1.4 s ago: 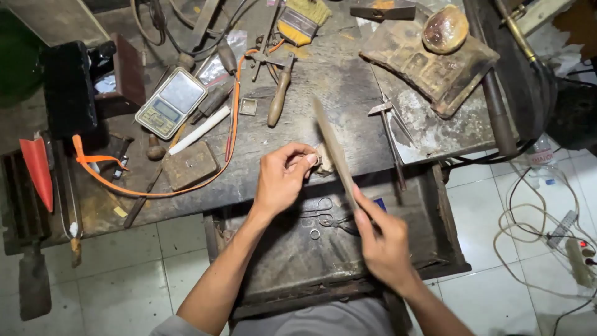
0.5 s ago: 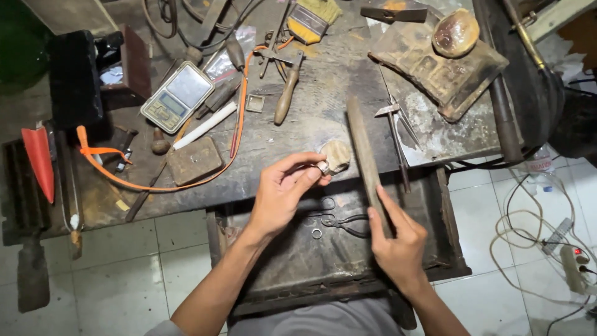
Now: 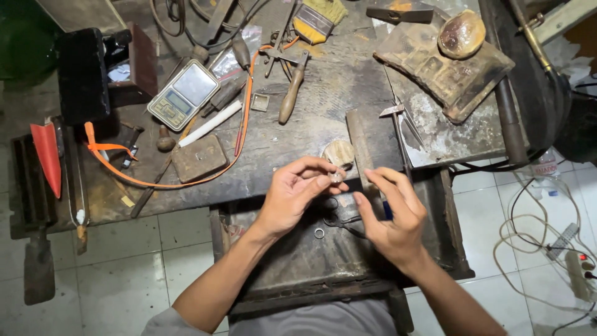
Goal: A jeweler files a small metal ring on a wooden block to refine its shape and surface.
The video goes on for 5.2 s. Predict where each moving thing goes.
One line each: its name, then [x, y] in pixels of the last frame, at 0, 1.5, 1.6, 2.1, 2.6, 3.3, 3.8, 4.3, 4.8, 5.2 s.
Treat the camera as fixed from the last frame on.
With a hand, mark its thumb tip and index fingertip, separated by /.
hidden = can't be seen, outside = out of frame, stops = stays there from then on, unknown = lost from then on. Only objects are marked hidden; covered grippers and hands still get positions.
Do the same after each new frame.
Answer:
left hand: [330, 177]/[336, 167] [330, 177]/[332, 163] [330, 177]/[333, 164] [330, 177]/[334, 163] [339, 183]/[340, 164] [335, 180]/[328, 152] [333, 182]/[331, 153] [340, 186]/[332, 154] stops
right hand: [357, 192]/[366, 173] [345, 177]/[351, 166] [346, 177]/[351, 166] [346, 177]/[350, 168] [343, 179]/[345, 172] [343, 178]/[342, 175] [343, 180]/[344, 180] [342, 185]/[340, 181] stops

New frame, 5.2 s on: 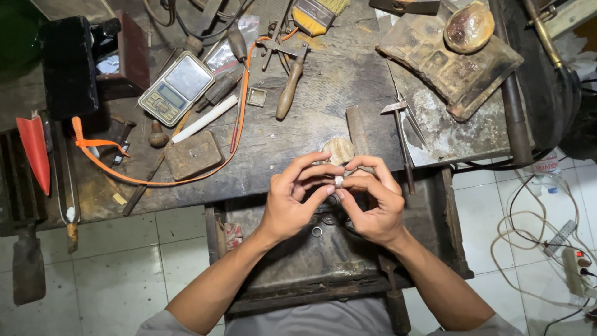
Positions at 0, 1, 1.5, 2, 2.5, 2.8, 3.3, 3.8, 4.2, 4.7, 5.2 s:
small silver ring: [339, 181] [339, 179] [326, 154] [323, 155] stops
long flat metal file: [368, 183] [368, 183] [368, 183] [370, 186] [351, 221] [341, 186] [326, 137] [349, 213] [324, 147] [352, 222] [320, 137]
left hand: [334, 186]/[330, 154] [332, 185]/[336, 173] [326, 162]/[320, 149] [323, 156]/[320, 144] [320, 154]/[321, 157] [321, 153]/[321, 152] stops
right hand: [337, 186]/[338, 185] [338, 187]/[344, 184] [351, 183]/[362, 177] [367, 234]/[376, 205] [365, 270]/[363, 246] [350, 231]/[349, 206] [343, 177]/[337, 157] [360, 256]/[357, 234] [339, 173]/[332, 154] [366, 272]/[367, 249] [341, 180]/[333, 159]

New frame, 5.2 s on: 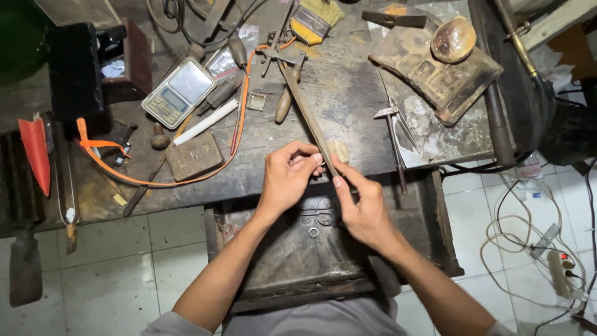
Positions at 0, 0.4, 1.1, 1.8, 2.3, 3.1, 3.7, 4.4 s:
long flat metal file: [318, 136] [326, 148] [348, 223] [348, 184] [318, 143] [328, 158] [351, 224] [325, 138]
right hand: [337, 178]/[330, 158] [339, 189]/[334, 167] [358, 267]/[359, 244] [361, 237]/[358, 213] [336, 175]/[328, 155] [342, 198]/[336, 176] [364, 271]/[364, 248] [335, 181]/[331, 158]

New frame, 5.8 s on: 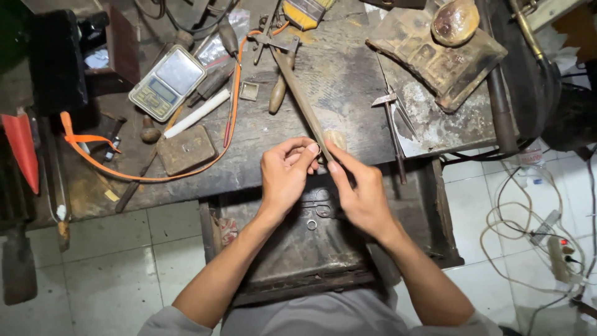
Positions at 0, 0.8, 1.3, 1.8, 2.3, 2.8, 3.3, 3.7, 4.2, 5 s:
long flat metal file: [312, 123] [315, 130] [344, 203] [336, 152] [327, 153] [350, 205] [315, 134] [320, 131] [343, 178] [339, 149]
right hand: [332, 165]/[327, 142] [333, 166]/[325, 144] [355, 246]/[350, 225] [352, 195]/[345, 172] [342, 195]/[338, 171] [362, 252]/[362, 226] [332, 167]/[324, 145] [332, 175]/[329, 150] [357, 229]/[355, 203] [353, 199]/[350, 174]

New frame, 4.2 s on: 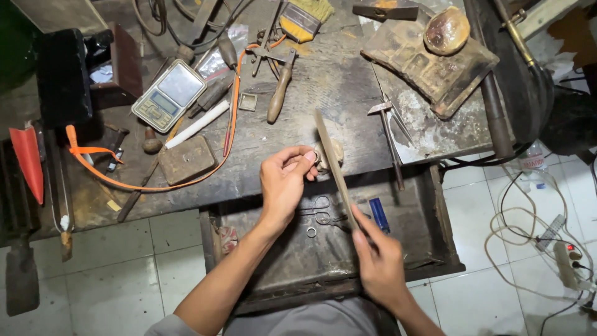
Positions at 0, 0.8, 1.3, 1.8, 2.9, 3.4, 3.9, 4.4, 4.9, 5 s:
long flat metal file: [341, 184] [337, 156] [323, 156] [350, 213] [333, 179] [347, 181] [316, 151] [353, 221] [324, 144] [345, 155]
left hand: [314, 155]/[315, 152] [313, 156]/[316, 154] [314, 155]/[315, 149] [311, 156]/[309, 139] [309, 156]/[285, 144] [310, 157]/[283, 144] [309, 154]/[287, 141] [310, 154]/[288, 143] [310, 158]/[304, 138] [309, 159]/[312, 148]
right hand: [356, 235]/[353, 209] [351, 205]/[348, 180] [338, 193]/[331, 173] [362, 257]/[357, 234] [344, 223]/[344, 199] [361, 235]/[361, 210] [336, 183]/[325, 161] [369, 267]/[363, 244] [341, 187]/[338, 161] [357, 201]/[358, 176]

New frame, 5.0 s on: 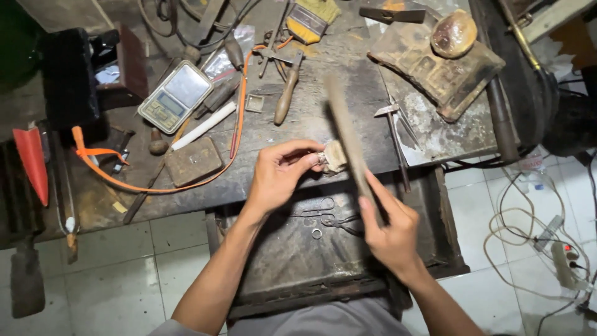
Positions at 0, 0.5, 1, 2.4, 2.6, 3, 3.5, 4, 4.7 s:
small silver ring: [321, 159] [317, 158] [326, 167] [338, 173] [334, 175] stops
long flat metal file: [354, 154] [367, 180] stops
left hand: [318, 158]/[321, 147] [311, 158]/[316, 149] [318, 166]/[324, 157] [327, 172]/[332, 163] [323, 168]/[332, 163] [332, 177]/[336, 160] [332, 179]/[335, 164] [333, 178]/[333, 159] [331, 179]/[322, 145]
right hand: [366, 200]/[367, 175] [370, 214]/[382, 189] [333, 172]/[339, 158] [331, 181]/[347, 175] [331, 179]/[341, 165] [337, 177]/[343, 165] [336, 178]/[342, 167] [336, 175]/[341, 164] [335, 176]/[338, 163]

